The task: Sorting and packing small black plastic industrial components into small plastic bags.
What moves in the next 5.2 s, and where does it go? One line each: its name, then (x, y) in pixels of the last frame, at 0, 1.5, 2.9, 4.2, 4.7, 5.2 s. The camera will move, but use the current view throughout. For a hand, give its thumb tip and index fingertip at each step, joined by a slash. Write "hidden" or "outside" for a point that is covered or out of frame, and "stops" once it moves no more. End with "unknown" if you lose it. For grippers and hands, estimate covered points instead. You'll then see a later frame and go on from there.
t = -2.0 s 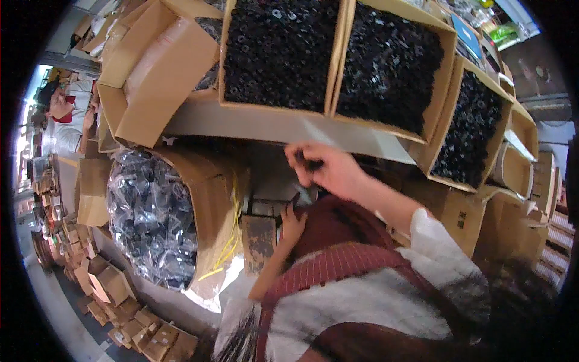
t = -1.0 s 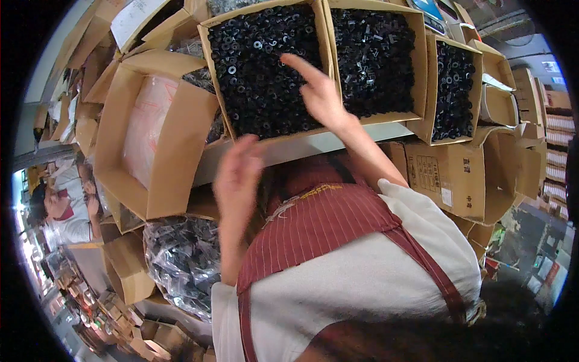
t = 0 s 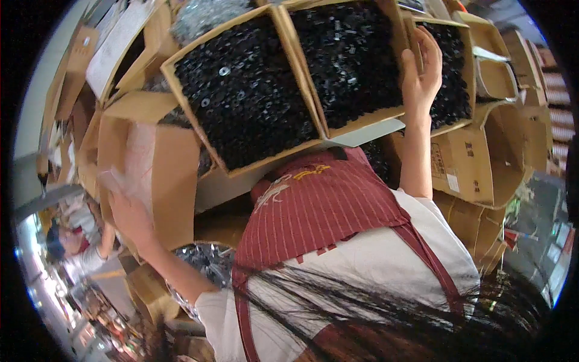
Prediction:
small clear plastic zip bag: (112, 181) (259, 152) (232, 142) (233, 160) stops
left hand: (128, 190)/(116, 178) (231, 140)/(234, 144) (245, 138)/(234, 133) (242, 146)/(241, 140) (241, 145)/(241, 138) (242, 146)/(240, 136)
right hand: (410, 50)/(420, 32) (270, 152)/(266, 154) (232, 65)/(237, 48) (276, 86)/(241, 82) (278, 90)/(242, 79) (268, 89)/(243, 86)

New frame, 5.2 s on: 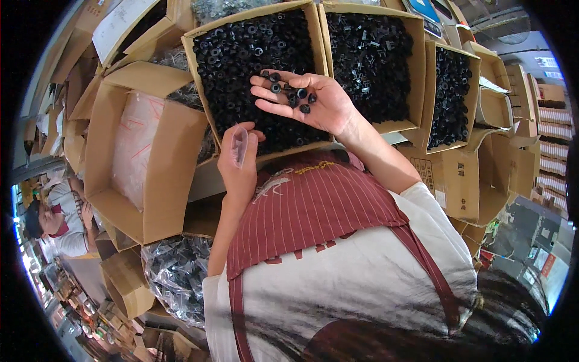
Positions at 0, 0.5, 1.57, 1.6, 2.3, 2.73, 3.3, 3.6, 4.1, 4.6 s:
small clear plastic zip bag: (240, 147) (239, 147) (236, 130) (235, 130) (268, 116) (274, 105) (277, 110) (300, 113) (299, 120) (291, 119)
handful of round black plastic bushings: (290, 92) (300, 97) (295, 94) (295, 93) (282, 94) (275, 100) (278, 111) (300, 115) (299, 123) hidden
left hand: (253, 136)/(252, 125) (255, 138)/(253, 127) (268, 133)/(246, 98) (268, 132)/(246, 98) (292, 114)/(281, 97) (293, 102)/(276, 79) (300, 111)/(284, 84) (319, 115)/(313, 95) (317, 121)/(313, 103) (308, 116)/(303, 96)
right hand: (294, 82)/(266, 74) (289, 78)/(278, 66) (309, 94)/(266, 65) (309, 96)/(266, 65) (263, 55)/(258, 89) (268, 64)/(248, 73) (352, 103)/(377, 83) (335, 104)/(348, 82) (341, 105)/(344, 81) (391, 71)/(365, 60)

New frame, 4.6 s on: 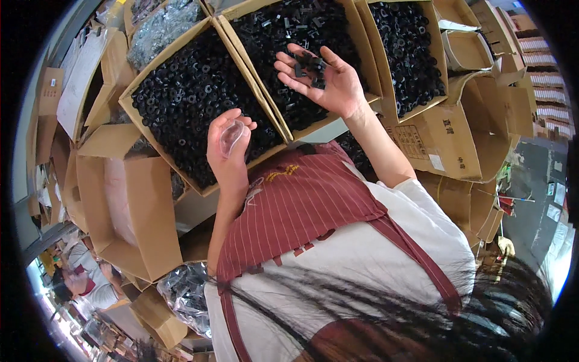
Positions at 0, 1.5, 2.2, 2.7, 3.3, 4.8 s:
handful of black plastic clips: (309, 69) (302, 81) (304, 89) (306, 85) (296, 85) (309, 79)
right hand: (325, 49)/(293, 48) (324, 78)/(277, 51) (291, 72)/(274, 80) (293, 74)/(281, 73) (289, 71)/(276, 67) (302, 58)/(289, 63)

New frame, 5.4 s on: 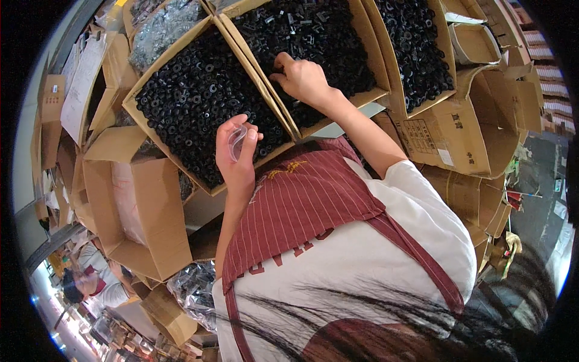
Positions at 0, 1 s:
small clear plastic zip bag: (237, 142) (255, 128)
left hand: (253, 130)/(245, 116) (276, 128)/(270, 105)
right hand: (273, 77)/(281, 65) (282, 101)/(268, 95)

